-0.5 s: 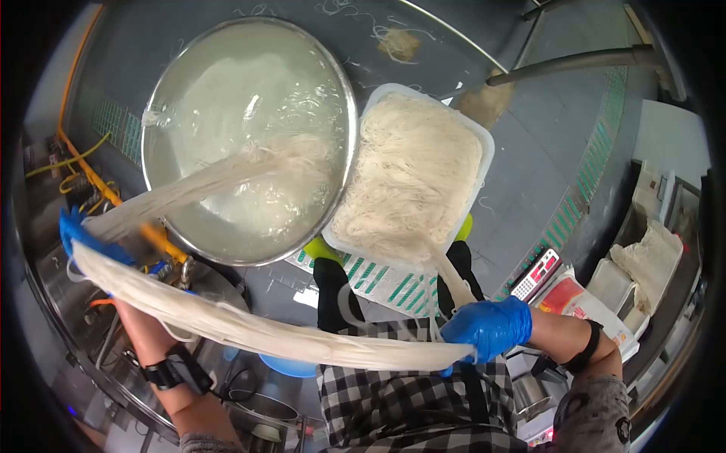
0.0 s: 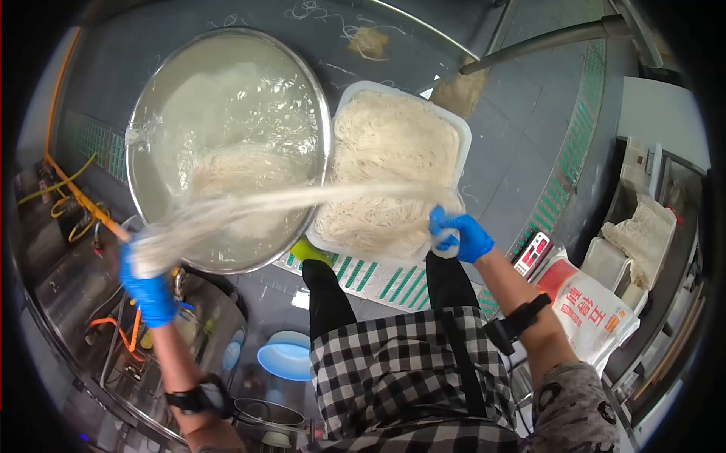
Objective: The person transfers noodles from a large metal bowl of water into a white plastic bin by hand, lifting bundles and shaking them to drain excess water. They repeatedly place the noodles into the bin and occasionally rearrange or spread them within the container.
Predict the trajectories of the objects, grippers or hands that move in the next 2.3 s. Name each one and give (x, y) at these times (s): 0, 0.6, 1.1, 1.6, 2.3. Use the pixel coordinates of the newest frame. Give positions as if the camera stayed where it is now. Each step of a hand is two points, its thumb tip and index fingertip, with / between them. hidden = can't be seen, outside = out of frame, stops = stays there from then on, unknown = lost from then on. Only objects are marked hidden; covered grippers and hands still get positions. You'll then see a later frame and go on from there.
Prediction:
bundle of long white noodles: (261, 203) (388, 212) (409, 168) (405, 190) (401, 169)
left hand: (151, 245)/(151, 231) (369, 253)/(368, 213) (344, 213)/(339, 209) (363, 219)/(359, 214) (354, 212)/(349, 210)
right hand: (437, 229)/(425, 223) (385, 255)/(375, 238) (467, 151)/(461, 143) (443, 174)/(438, 173) (439, 159)/(431, 150)

